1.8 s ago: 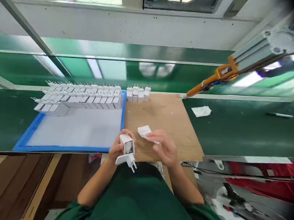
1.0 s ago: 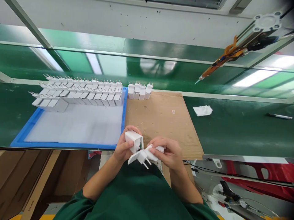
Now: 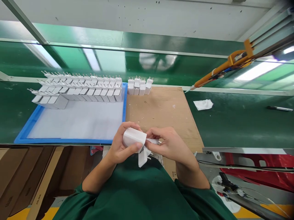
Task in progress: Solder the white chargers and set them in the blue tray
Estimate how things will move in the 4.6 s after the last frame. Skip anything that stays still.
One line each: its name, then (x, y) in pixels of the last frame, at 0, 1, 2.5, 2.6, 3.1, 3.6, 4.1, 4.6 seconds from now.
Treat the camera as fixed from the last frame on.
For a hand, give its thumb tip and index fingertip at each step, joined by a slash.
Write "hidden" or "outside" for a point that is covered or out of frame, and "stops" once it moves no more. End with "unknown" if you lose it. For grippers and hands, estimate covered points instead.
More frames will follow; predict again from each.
white charger: (135, 139) (131, 137) (127, 136) (128, 134) (129, 134) (130, 134) (127, 134) (127, 133)
white tissue: (153, 141) (151, 135) (145, 124) (146, 121) (141, 119) (141, 118) (140, 117) (151, 109)
left hand: (141, 145)/(138, 129) (133, 136)/(131, 123) (127, 133)/(126, 120) (128, 132)/(127, 119) (129, 128)/(127, 119) (129, 128)/(130, 119) (126, 127)/(127, 119) (126, 127)/(127, 119)
right hand: (146, 142)/(147, 144) (146, 136)/(145, 136) (152, 125)/(148, 119) (153, 128)/(150, 125) (145, 119)/(145, 121) (147, 117)/(146, 118) (144, 117)/(144, 114) (155, 113)/(153, 113)

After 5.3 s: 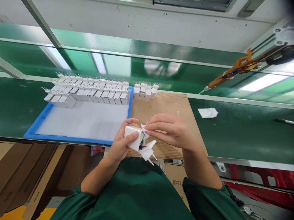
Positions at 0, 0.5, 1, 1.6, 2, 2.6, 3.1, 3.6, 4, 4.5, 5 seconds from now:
white charger: (135, 137) (134, 137) (132, 137) (134, 136) (132, 134) (133, 134) (133, 134) (133, 134) (134, 135) (130, 133) (129, 134)
white tissue: (145, 130) (144, 131) (154, 132) (148, 130) (149, 130) (147, 129) (148, 131) (147, 133) (147, 132) (149, 128) (149, 128)
left hand: (138, 131)/(136, 122) (139, 131)/(137, 121) (134, 133)/(131, 120) (137, 133)/(133, 120) (136, 133)/(130, 119) (138, 133)/(132, 119) (136, 135)/(131, 119) (137, 136)/(132, 119) (140, 137)/(133, 119) (130, 132)/(128, 117) (123, 136)/(126, 120)
right hand: (149, 133)/(143, 133) (147, 131)/(146, 133) (150, 132)/(152, 135) (148, 129)/(144, 129) (149, 129)/(147, 131) (145, 128)/(146, 127) (145, 132)/(145, 131) (149, 138)/(149, 136) (147, 136)/(146, 136) (153, 123)/(149, 119) (143, 158)/(145, 150)

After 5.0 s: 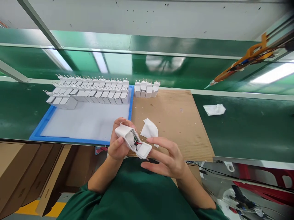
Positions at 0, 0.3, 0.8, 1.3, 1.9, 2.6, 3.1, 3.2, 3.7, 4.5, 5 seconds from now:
white charger: (129, 137) (129, 137) (132, 133) (132, 134) (127, 137) (86, 140) (65, 107) (68, 106) (72, 104) (70, 105) (70, 105)
white charger: (155, 89) (155, 89) (155, 89) (155, 89) (155, 89) (155, 89) (155, 89) (155, 89) (156, 89) (150, 121) (149, 120)
orange and silver pneumatic dispenser tool: (256, 52) (256, 52) (256, 52) (256, 52) (256, 52) (256, 52) (256, 52) (256, 52) (256, 52) (256, 52) (282, 49)
left hand: (122, 139)/(125, 121) (125, 137)/(127, 122) (131, 125)/(133, 118) (133, 123)/(134, 119) (129, 126)/(129, 121) (107, 135)/(106, 123) (75, 111)/(73, 108) (75, 109)/(72, 106) (76, 109)/(73, 104) (151, 125)/(149, 116) (152, 125)/(147, 114)
right hand: (144, 160)/(145, 153) (146, 153)/(141, 148) (147, 134)/(142, 128) (145, 136)/(139, 131) (143, 140)/(136, 137) (115, 134)/(113, 129) (128, 114)/(123, 104) (138, 106)/(136, 98) (151, 95)/(158, 78) (162, 124)/(168, 106) (209, 83)/(223, 71)

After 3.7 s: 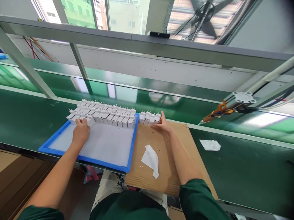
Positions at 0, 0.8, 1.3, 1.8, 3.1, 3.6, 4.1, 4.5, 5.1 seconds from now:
white charger: (158, 119) (152, 147) (151, 146) (158, 149) (161, 153) (159, 153) (162, 154) stops
orange and silver pneumatic dispenser tool: (224, 108) (224, 108) (222, 108) (259, 154) (260, 157) (270, 164) (274, 168) (271, 169) (269, 168)
left hand: (88, 126)/(87, 121) (153, 151)/(151, 142) (154, 152)/(149, 140) (157, 155)/(155, 140) (159, 160)/(160, 143) (159, 160)/(159, 144) (168, 163)/(163, 145) (170, 162)/(167, 144) (169, 162)/(166, 144)
right hand: (153, 124)/(160, 111) (162, 152)/(168, 135) (198, 121)/(208, 115) (200, 168)/(205, 148) (196, 165)/(202, 149) (199, 178)/(202, 151) (200, 186)/(200, 155) (199, 181)/(199, 155) (200, 181)/(199, 156)

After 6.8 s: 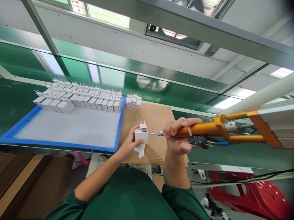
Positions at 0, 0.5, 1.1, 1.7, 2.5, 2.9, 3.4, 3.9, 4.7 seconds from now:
white charger: (141, 135) (139, 139) (141, 144) (136, 139) (138, 139) (136, 136) (138, 136) (138, 138) (137, 140)
orange and silver pneumatic dispenser tool: (233, 126) (212, 105) (210, 99) (209, 100) (211, 105) (211, 106) (210, 107) (212, 108) (213, 108)
left hand: (144, 140)/(140, 127) (140, 146)/(138, 128) (142, 152)/(141, 129) (138, 146)/(134, 134) (143, 140)/(139, 134) (138, 138)/(137, 125) (139, 137)/(138, 125) (136, 141)/(139, 127) (142, 142)/(139, 137)
right hand: (186, 149)/(184, 126) (178, 115)/(193, 106) (177, 119)/(193, 110) (183, 112)/(192, 106) (182, 114)/(187, 107) (182, 115)/(186, 109) (182, 116)/(185, 110) stops

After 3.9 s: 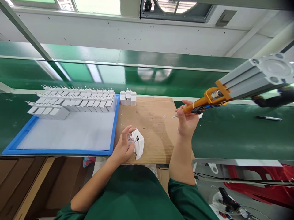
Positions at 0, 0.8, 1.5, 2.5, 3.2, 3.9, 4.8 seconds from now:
white charger: (133, 138) (132, 140) (132, 141) (134, 141) (82, 119) (60, 113) (64, 114)
orange and silver pneumatic dispenser tool: (215, 95) (217, 96) (218, 96) (200, 102) (216, 98) (215, 98) (212, 99)
left hand: (132, 142)/(132, 127) (137, 142)/(135, 137) (135, 139)/(133, 134) (132, 144)/(133, 137) (91, 120)/(88, 117) (69, 115)/(66, 111) (142, 117)/(144, 110)

